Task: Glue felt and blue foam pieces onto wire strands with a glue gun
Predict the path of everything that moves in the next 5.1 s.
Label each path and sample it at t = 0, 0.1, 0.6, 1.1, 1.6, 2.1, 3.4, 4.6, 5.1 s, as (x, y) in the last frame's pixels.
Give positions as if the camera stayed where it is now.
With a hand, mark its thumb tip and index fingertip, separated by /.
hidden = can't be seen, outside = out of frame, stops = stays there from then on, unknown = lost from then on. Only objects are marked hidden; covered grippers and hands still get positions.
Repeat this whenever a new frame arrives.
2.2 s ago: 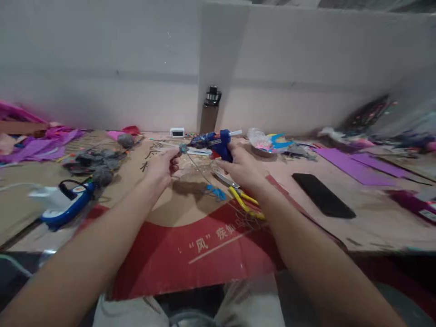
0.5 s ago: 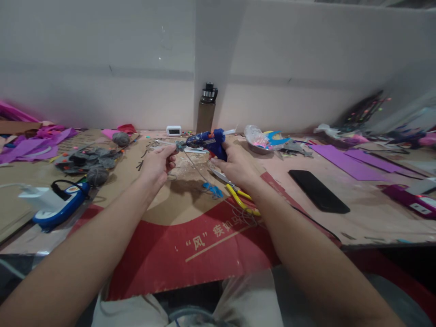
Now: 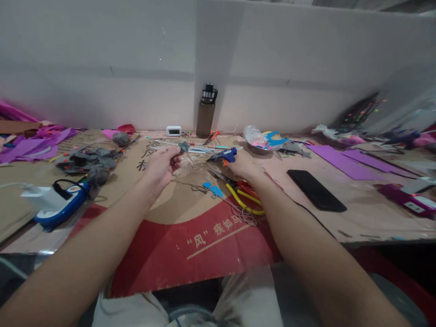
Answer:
blue hot glue gun: (225, 155) (226, 158) (235, 163) stops
small grey felt piece on a strand: (183, 146) (186, 147) (198, 153) (198, 154) (200, 156) (201, 156) (200, 154) (202, 156) (203, 162)
left hand: (182, 149)/(179, 149) (183, 149)/(180, 149) (195, 155)/(192, 155) (197, 156)/(193, 156) (201, 160)/(201, 156) (204, 161)/(203, 158) (204, 160)/(201, 158) (204, 160)/(202, 156) (203, 168)/(206, 162)
right hand: (226, 162)/(230, 159) (229, 158)/(234, 155) (197, 161)/(205, 155) (205, 155)/(207, 161) (205, 154)/(207, 161) (206, 153)/(209, 162) (205, 155)/(207, 161) (207, 151)/(210, 157) (206, 158)/(208, 158)

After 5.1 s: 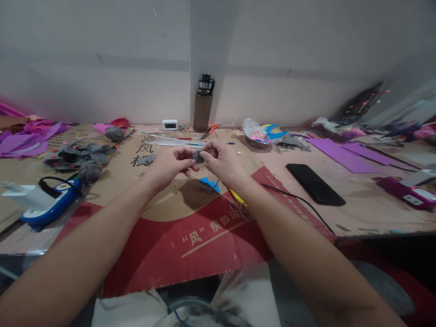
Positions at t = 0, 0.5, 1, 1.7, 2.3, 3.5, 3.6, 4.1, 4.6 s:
small grey felt piece on a strand: (198, 157) (199, 159) (196, 157) (196, 154) (200, 148) (194, 153) (192, 153) (194, 156) (187, 148)
left hand: (198, 163)/(201, 157) (185, 150)/(185, 157) (197, 156)/(192, 157) (195, 161)/(201, 155) (185, 153)/(190, 150) (182, 148)/(179, 156) (186, 150)/(183, 156) (194, 155)/(194, 163) (189, 149)/(187, 149)
right hand: (202, 152)/(203, 153) (203, 155)/(206, 159) (202, 153)/(204, 150) (201, 154)/(201, 154) (204, 148)/(206, 152) (198, 154)/(200, 157) (198, 154)/(201, 158) (197, 157)/(199, 161) (194, 152)/(192, 153)

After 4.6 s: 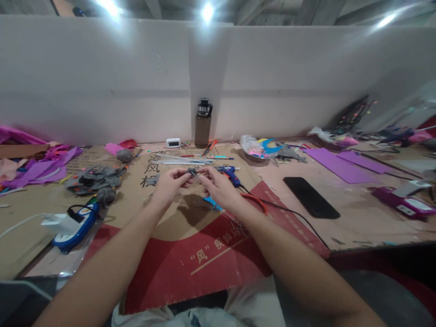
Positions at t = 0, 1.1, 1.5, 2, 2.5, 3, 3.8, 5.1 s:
blue hot glue gun: (229, 172) (219, 152) (212, 161) (209, 164) (209, 164) (210, 163) (232, 172) (232, 172)
small grey felt piece on a strand: (193, 172) (181, 167) (181, 166) (181, 165) (181, 164) (179, 164) (189, 168) (195, 173)
left hand: (195, 173)/(193, 172) (183, 168)/(180, 170) (183, 168)/(180, 171) (184, 169)/(181, 171) (184, 169)/(180, 170) (183, 167)/(179, 169) (188, 171)/(187, 170) (199, 175)/(196, 172)
right hand: (199, 176)/(197, 176) (216, 168)/(216, 159) (210, 175)/(207, 170) (209, 177)/(204, 170) (208, 177)/(205, 171) (209, 176)/(207, 170) (199, 174)/(207, 166) (199, 168)/(202, 178)

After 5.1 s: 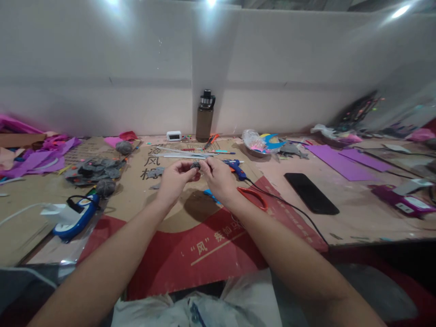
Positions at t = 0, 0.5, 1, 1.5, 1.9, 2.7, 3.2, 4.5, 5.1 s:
right hand: (201, 161)/(203, 171) (197, 167)/(200, 167) (198, 167)/(199, 170) (199, 166)/(201, 170) (203, 167)/(205, 170) (202, 172)/(201, 170) stops

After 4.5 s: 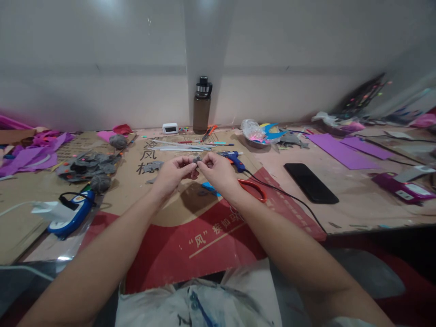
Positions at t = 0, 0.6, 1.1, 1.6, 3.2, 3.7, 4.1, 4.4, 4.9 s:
small grey felt piece on a strand: (196, 161) (193, 159) (194, 159) (190, 161) (158, 147) (107, 134) (44, 131) (127, 131) (188, 158)
left hand: (199, 165)/(197, 165) (192, 160)/(191, 162) (190, 158)/(191, 160) (191, 161)/(187, 163) (158, 148)/(158, 149) (116, 135)/(111, 139) (62, 134)/(66, 129) (129, 133)/(129, 134) (189, 159)/(187, 160)
right hand: (199, 162)/(203, 168) (196, 163)/(199, 167) (198, 161)/(201, 167) (196, 163)/(199, 169) (227, 178)/(232, 182) (239, 182)/(236, 185) (235, 170)/(247, 185) (214, 191)/(216, 180) (192, 221)/(183, 224)

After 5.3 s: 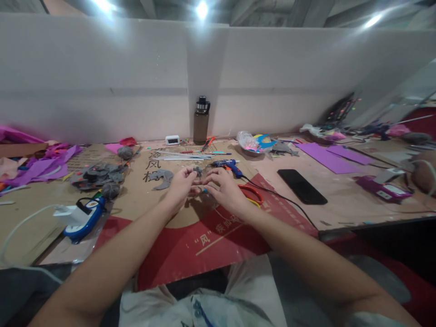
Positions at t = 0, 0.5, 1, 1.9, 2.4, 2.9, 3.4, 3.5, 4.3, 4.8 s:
small grey felt piece on a strand: (198, 170) (202, 176) (191, 170) (182, 160) (174, 155) (178, 155) (175, 153) (176, 154) (178, 153) (175, 151)
scissors with yellow and red handles: (245, 192) (245, 192) (230, 188) (210, 171) (200, 179) (199, 178) stops
left hand: (201, 172)/(197, 173) (202, 174)/(200, 179) (190, 171)/(189, 172) (180, 161)/(179, 163) (174, 157)/(171, 158) (178, 158)/(175, 159) (175, 155)/(173, 157) (175, 155)/(173, 156) (179, 157)/(178, 158) (174, 155)/(172, 157)
right hand: (205, 186)/(203, 186) (210, 178)/(209, 174) (235, 179)/(233, 181) (219, 183)/(206, 163) (203, 190)/(196, 176) (205, 189)/(198, 173) (204, 190)/(198, 173) (204, 190)/(198, 173) (207, 188)/(201, 171) (208, 187)/(201, 170)

